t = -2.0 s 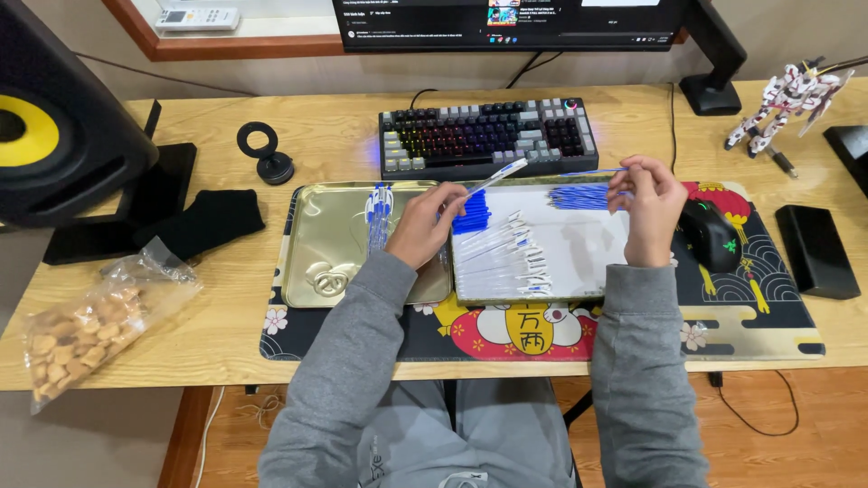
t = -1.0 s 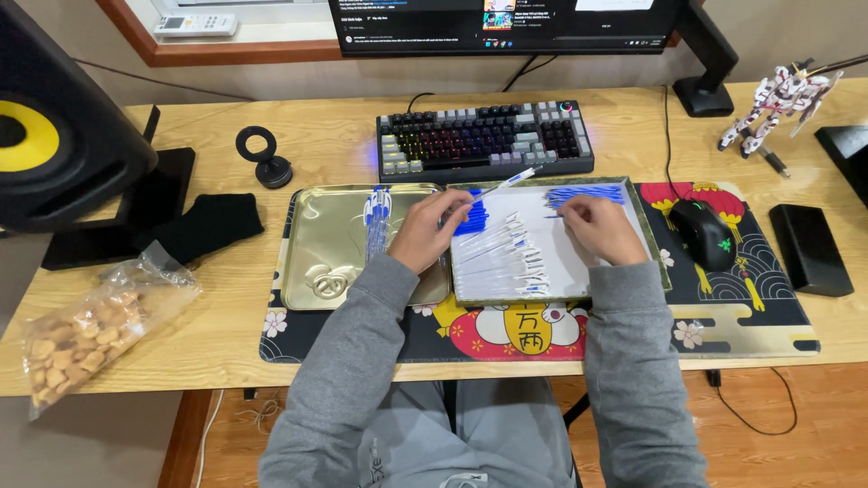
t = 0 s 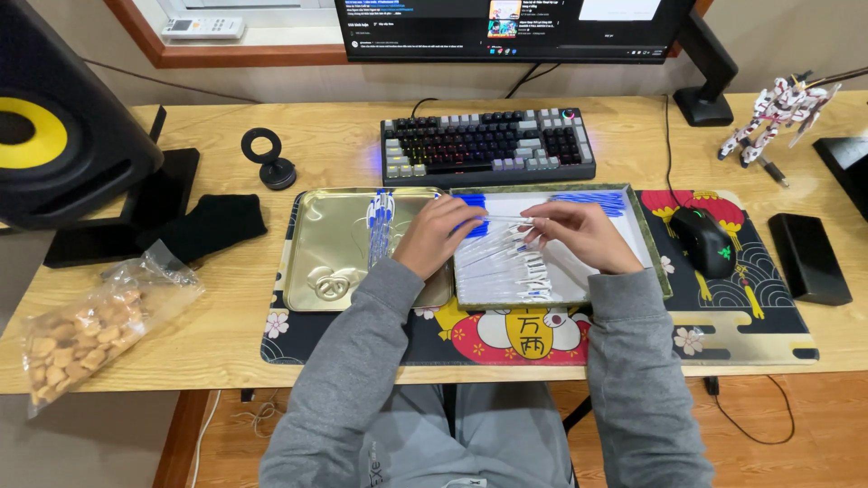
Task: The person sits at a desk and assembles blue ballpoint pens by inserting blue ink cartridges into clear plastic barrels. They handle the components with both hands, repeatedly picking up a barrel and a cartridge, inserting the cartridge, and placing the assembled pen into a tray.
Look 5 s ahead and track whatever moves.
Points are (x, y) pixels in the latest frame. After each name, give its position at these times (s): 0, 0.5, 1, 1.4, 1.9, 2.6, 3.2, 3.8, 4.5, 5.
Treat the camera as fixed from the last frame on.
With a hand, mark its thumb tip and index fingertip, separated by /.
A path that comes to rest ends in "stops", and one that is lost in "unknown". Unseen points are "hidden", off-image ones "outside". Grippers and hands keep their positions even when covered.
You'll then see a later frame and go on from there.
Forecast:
clear pen barrel with white clip: (499, 220) (503, 217) (500, 211) (511, 219) (517, 229) (499, 234) (489, 234) (494, 237) stops
left hand: (478, 221)/(487, 215) (475, 215)/(486, 208) (473, 215)/(481, 207) (482, 230)/(487, 225) (491, 243)/(494, 240) (472, 263)/(472, 266) (472, 235)/(468, 233) (474, 244)/(470, 244) (481, 252)/(482, 249) (484, 255)/(477, 252)
right hand: (537, 223)/(524, 214) (536, 233)/(528, 221) (545, 223)/(536, 208) (584, 237)/(576, 233) (588, 246)/(581, 247) (523, 205)/(517, 215) (508, 221)/(501, 216) (528, 216)/(524, 216) (515, 219)/(509, 215) (525, 213)/(518, 219)

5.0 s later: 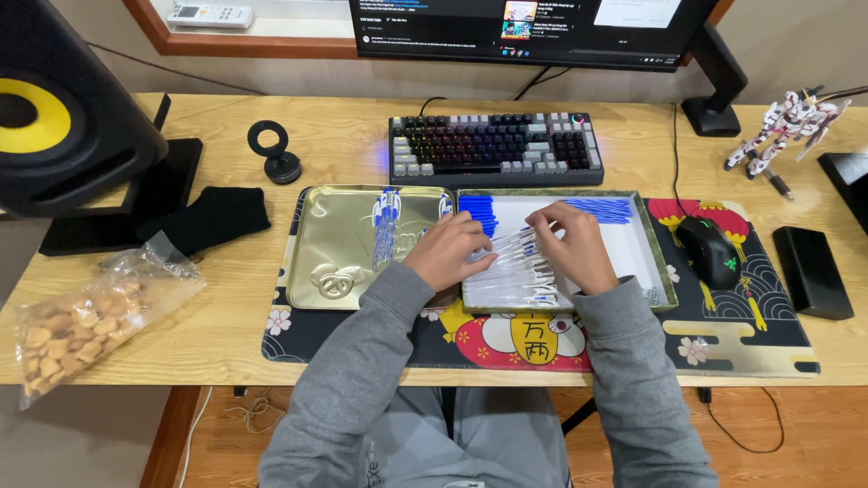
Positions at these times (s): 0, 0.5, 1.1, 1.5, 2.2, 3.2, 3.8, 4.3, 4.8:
blue and white ballpoint pen: (445, 210) (445, 210) (445, 210) (445, 210) (445, 210) (442, 226) (487, 212) (493, 219) (505, 214)
left hand: (491, 258)/(484, 254) (491, 253)/(484, 253) (490, 248)/(484, 251) (475, 224)/(472, 227) (449, 236)/(443, 220) (450, 225)/(441, 230) (487, 219)/(504, 196) (488, 224)/(504, 199) (485, 229)/(505, 194)
right hand: (535, 218)/(527, 222) (527, 225)/(523, 224) (515, 227)/(514, 229) (513, 226)/(514, 231) (513, 229)/(515, 234) (520, 225)/(512, 227) (494, 250)/(489, 266) (496, 250)/(493, 268) (486, 252)/(492, 264)

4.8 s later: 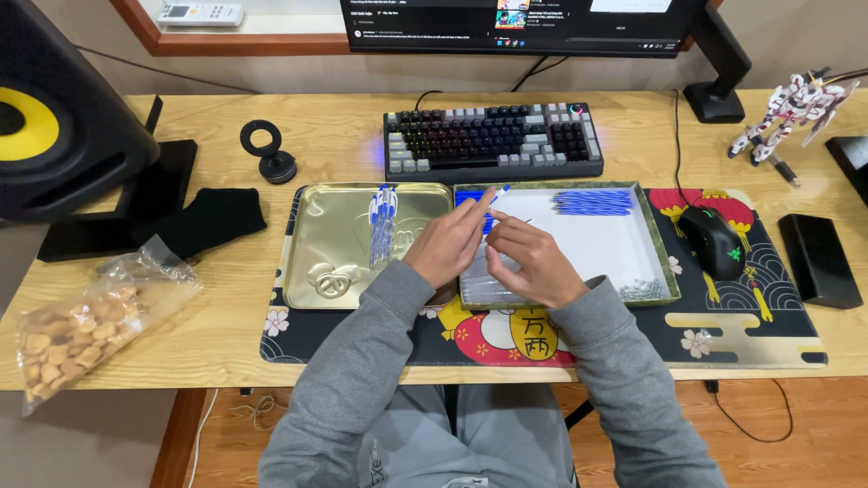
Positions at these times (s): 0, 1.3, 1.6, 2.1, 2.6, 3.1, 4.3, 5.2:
blue and white ballpoint pen: (486, 214) (491, 218) (455, 202) (476, 221) (485, 220) (446, 195) (462, 203) (465, 211)
blue pen clicker: hidden (536, 212) (532, 197) (521, 217) (523, 216) (487, 202) hidden hidden
left hand: (481, 225)/(500, 189) (485, 224)/(506, 207) (459, 206)/(471, 186) (482, 225)/(496, 216) (482, 224)/(495, 216) (449, 196)/(451, 170) (457, 209)/(478, 198) (458, 202)/(478, 204)
right hand: (481, 249)/(488, 261) (547, 194)/(539, 238) (542, 194)/(535, 206) (508, 219)/(505, 212) (507, 219)/(500, 209) (503, 204)/(499, 198) (486, 196)/(479, 213) (491, 215)/(481, 214)

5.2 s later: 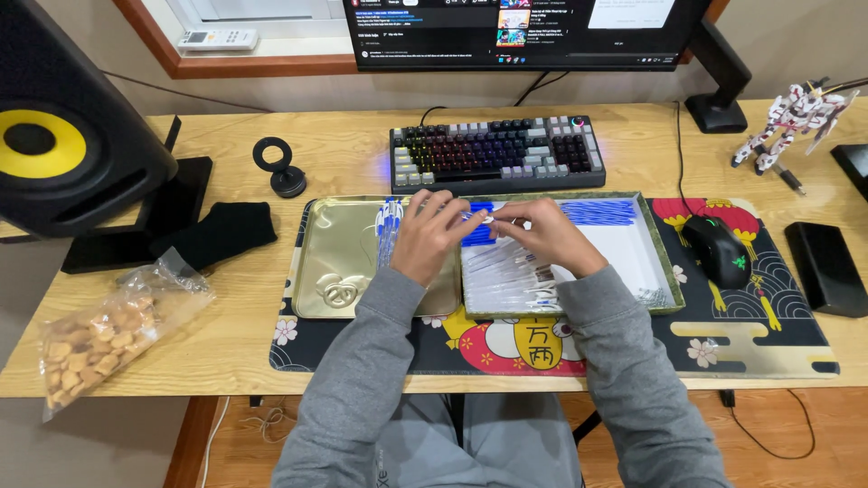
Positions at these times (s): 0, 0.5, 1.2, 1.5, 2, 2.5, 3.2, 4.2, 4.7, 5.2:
blue and white ballpoint pen: (464, 221) (458, 204) (463, 209) (459, 206) (456, 205) (456, 205) (458, 204) (494, 241) (482, 228) (514, 242)
blue ink cartridge: hidden (517, 187) (523, 194) (559, 176) (582, 234) (589, 235) (595, 227) hidden hidden (608, 226)
left hand: (460, 212)/(479, 214) (461, 208)/(474, 191) (465, 210)/(479, 196) (463, 209)/(476, 193) (460, 207)/(472, 191) (460, 208)/(471, 192) (459, 209)/(473, 191) (494, 237)/(505, 241) (477, 228)/(494, 218) (526, 257)/(539, 237)
right hand: (493, 225)/(483, 224) (552, 178)/(541, 172) (548, 188)/(535, 183) (595, 167)/(578, 170) (624, 184)/(616, 200) (615, 198)/(607, 220) (589, 204)/(582, 221) (514, 251)/(501, 242) (534, 232)/(517, 226) (625, 286)/(612, 287)

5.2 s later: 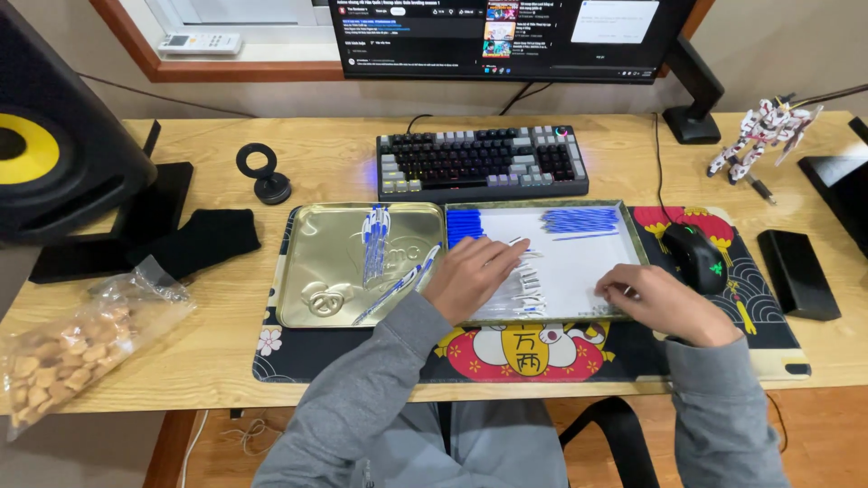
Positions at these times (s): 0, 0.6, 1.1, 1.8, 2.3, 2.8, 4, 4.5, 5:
blue and white ballpoint pen: (374, 241) (374, 241) (374, 241) (374, 241) (374, 241) (374, 241) (374, 241) (386, 238) (397, 235)
blue and white ballpoint pen: (382, 241) (382, 241) (382, 241) (382, 241) (382, 241) (382, 241) (382, 241) (393, 237) (404, 234)
left hand: (514, 265)/(526, 245) (515, 268)/(518, 258) (506, 267)/(501, 269) (504, 266)/(503, 266) (500, 262)/(501, 259) (493, 261)/(496, 253) (479, 254)/(478, 244) (404, 230)/(381, 204) (403, 243)/(386, 239)
right hand: (609, 293)/(597, 294) (578, 273)/(580, 276) (505, 237)/(511, 247) (507, 238)/(511, 248) (508, 241)/(511, 248) (502, 243)/(504, 245) (496, 249)/(493, 249) (503, 246)/(495, 246) (505, 242)/(499, 248)

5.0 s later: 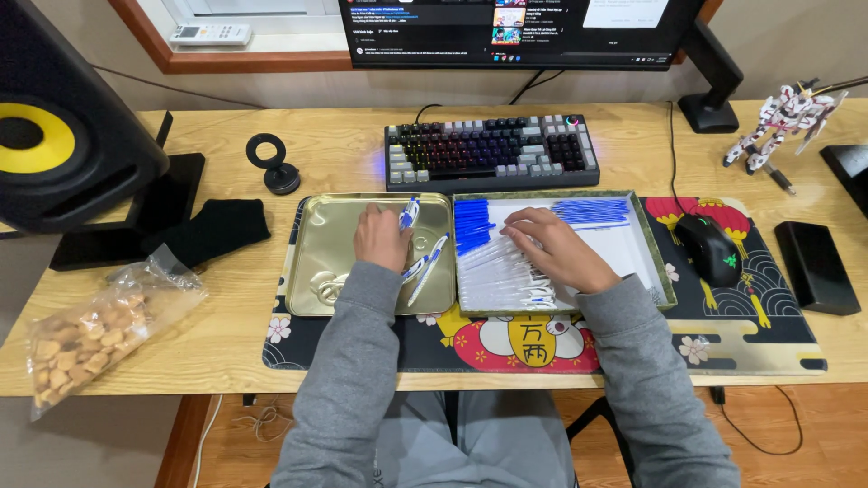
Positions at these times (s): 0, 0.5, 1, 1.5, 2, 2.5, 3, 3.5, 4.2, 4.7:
blue and white ballpoint pen: (404, 225) (404, 222) (424, 205) (474, 219) (480, 221) (483, 216) (492, 219) (490, 231) (471, 224) (490, 243)
left hand: (410, 233)/(394, 229) (406, 227)/(393, 230) (425, 203)/(430, 198) (475, 224)/(488, 212) (478, 231)/(490, 201) (481, 234)/(491, 198) (486, 237)/(503, 200) (491, 236)/(503, 223) (483, 232)/(479, 214) (486, 245)/(494, 234)
right hand: (511, 231)/(506, 237) (511, 232)/(506, 240) (504, 233)/(493, 242) (489, 240)/(482, 252) (483, 247)/(481, 256) (478, 253)/(484, 262) (519, 210)/(519, 250) (519, 203)/(520, 246) (524, 217)/(517, 211) (498, 236)/(488, 230)

